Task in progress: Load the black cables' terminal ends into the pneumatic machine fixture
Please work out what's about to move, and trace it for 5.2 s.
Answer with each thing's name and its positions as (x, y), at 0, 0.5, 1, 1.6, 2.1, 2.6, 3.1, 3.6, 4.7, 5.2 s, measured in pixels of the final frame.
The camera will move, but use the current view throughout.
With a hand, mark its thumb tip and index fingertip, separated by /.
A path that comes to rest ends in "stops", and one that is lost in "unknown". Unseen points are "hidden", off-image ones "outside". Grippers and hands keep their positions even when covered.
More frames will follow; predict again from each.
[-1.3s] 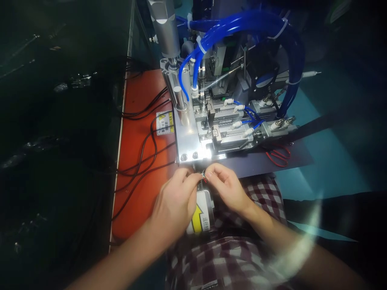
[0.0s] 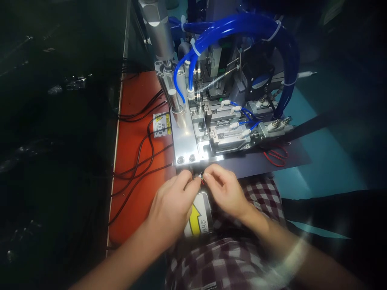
black cable with metal terminal end: (201, 177) (202, 178) (203, 177) (202, 178) (204, 177) (202, 178) (202, 179) (202, 178) (208, 195) (206, 201)
left hand: (189, 187)/(200, 183) (188, 187)/(200, 183) (188, 187)/(200, 184) (187, 187)/(199, 184) (188, 187)/(200, 182) (190, 186)/(200, 181) (191, 186)/(200, 181) (189, 187)/(200, 182) (207, 199)/(205, 203) (206, 199)/(203, 207)
right hand: (205, 175)/(206, 184) (204, 174)/(206, 183) (206, 175)/(207, 182) (204, 174)/(207, 181) (207, 173)/(208, 182) (213, 171)/(214, 176) (222, 191)/(211, 173) unknown

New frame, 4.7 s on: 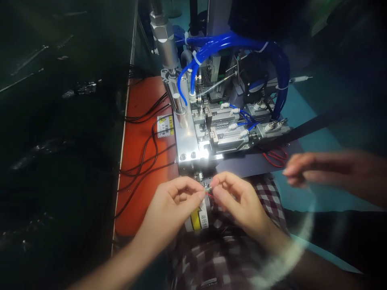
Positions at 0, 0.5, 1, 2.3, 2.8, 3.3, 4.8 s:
black cable with metal terminal end: (208, 189) (206, 194) (212, 197) hidden hidden hidden hidden
left hand: (207, 192)/(205, 196) (206, 193)/(204, 200) (213, 198)/(206, 206) unknown
right hand: (213, 186)/(213, 190) (205, 194)/(204, 204) (220, 248)/(212, 213) (204, 189)/(202, 188) (213, 171)/(210, 180) (259, 221)/(256, 233) (254, 217)/(253, 224)

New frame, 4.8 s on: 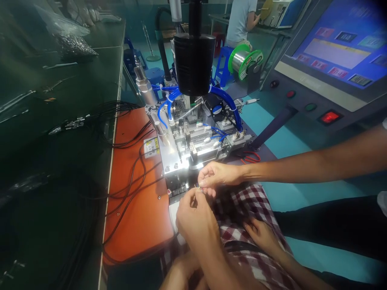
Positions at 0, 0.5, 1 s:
left hand: (199, 190)/(206, 191) (200, 189)/(210, 199) (197, 187)/(207, 194)

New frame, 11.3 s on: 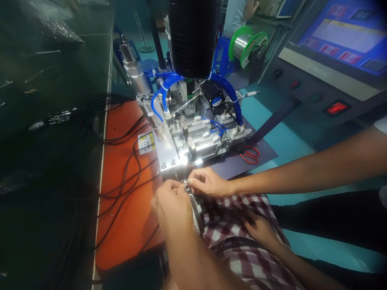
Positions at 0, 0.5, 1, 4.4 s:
right hand: (188, 182)/(193, 189) (187, 181)/(192, 186) (200, 195)/(202, 197) (189, 186)/(189, 183)

